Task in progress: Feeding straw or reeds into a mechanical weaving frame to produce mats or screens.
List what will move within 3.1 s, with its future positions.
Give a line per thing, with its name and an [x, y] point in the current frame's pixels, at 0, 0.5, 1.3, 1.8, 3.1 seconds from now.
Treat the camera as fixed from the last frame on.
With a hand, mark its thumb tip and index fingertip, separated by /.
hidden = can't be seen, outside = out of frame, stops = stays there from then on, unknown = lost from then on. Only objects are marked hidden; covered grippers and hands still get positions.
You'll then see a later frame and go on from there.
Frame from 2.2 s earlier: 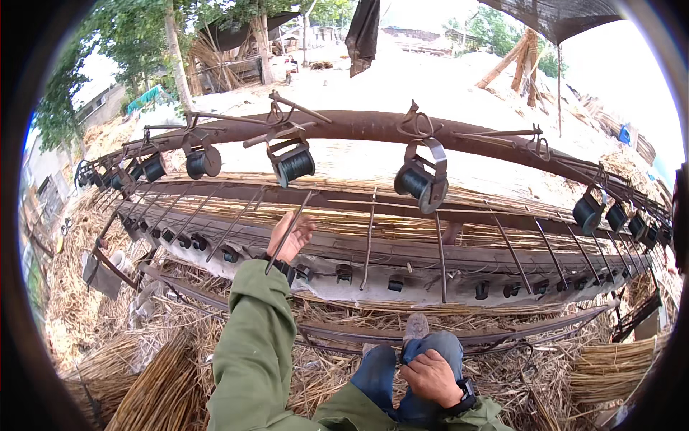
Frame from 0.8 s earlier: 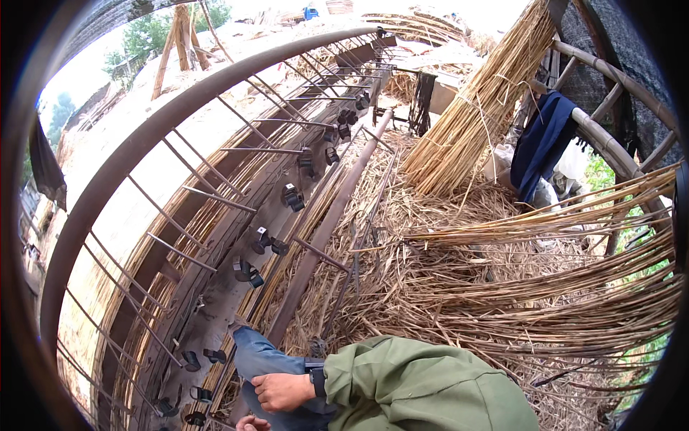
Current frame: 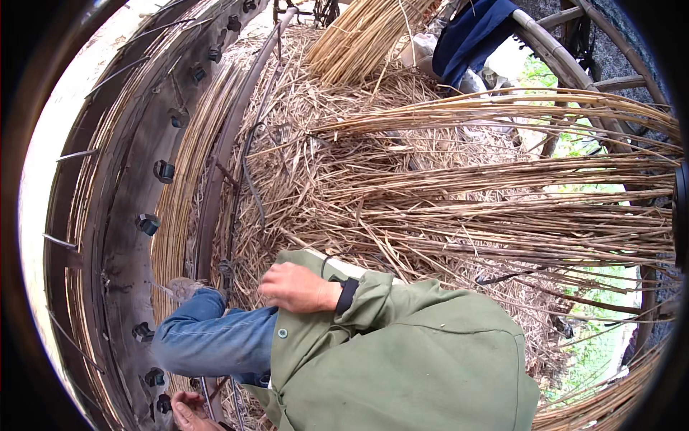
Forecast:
long thin reed stalk: hidden hidden hidden [198, 423] [71, 237]
left hand: [180, 406]/[181, 395] [169, 382]/[171, 376] [181, 407]/[141, 388] outside unknown
right hand: [272, 305]/[266, 292] [386, 239]/[375, 244] [169, 343]/[169, 336] [190, 317]/[181, 314] [87, 298]/[81, 294]

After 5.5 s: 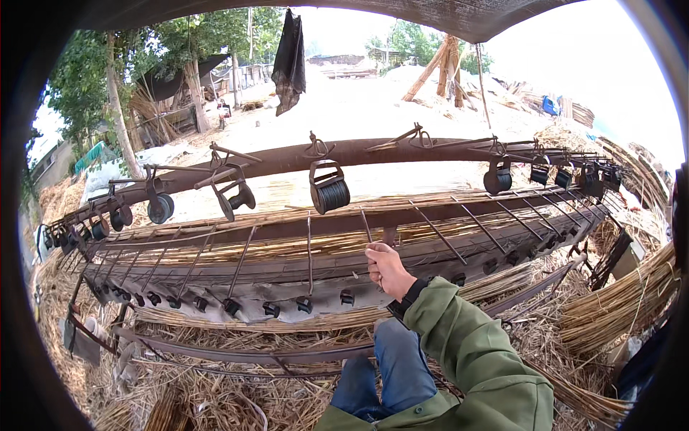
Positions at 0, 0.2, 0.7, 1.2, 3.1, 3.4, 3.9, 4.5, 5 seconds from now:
long pale reed stalk: hidden [179, 162] [462, 311] [297, 360] [315, 225] hidden hidden hidden hidden
left hand: outside [199, 405]/[191, 400] [376, 376]/[371, 365] [228, 371]/[224, 362] [309, 292]/[305, 276] [376, 344]/[376, 336] [386, 371]/[384, 365] [387, 380]/[387, 374] [392, 386]/[392, 379]
right hand: [367, 252]/[369, 249] [367, 272]/[367, 268] [494, 278]/[483, 287] [526, 271]/[516, 274] [384, 397]/[389, 392] [402, 386]/[406, 383] [400, 363]/[397, 358] [386, 341]/[388, 331] [380, 347]/[384, 336]

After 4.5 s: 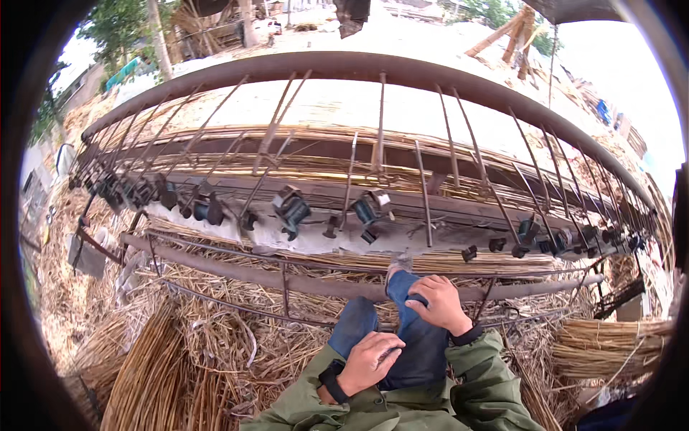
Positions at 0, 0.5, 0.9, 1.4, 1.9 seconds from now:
left hand: [401, 351]/[404, 344] [403, 359]/[406, 351] [383, 348]/[386, 340] [353, 338]/[356, 330] [304, 343]/[302, 338]
right hand: [412, 303]/[417, 293] [405, 310]/[412, 298] [406, 240]/[407, 227] [375, 172]/[373, 163] [395, 282]/[391, 287]

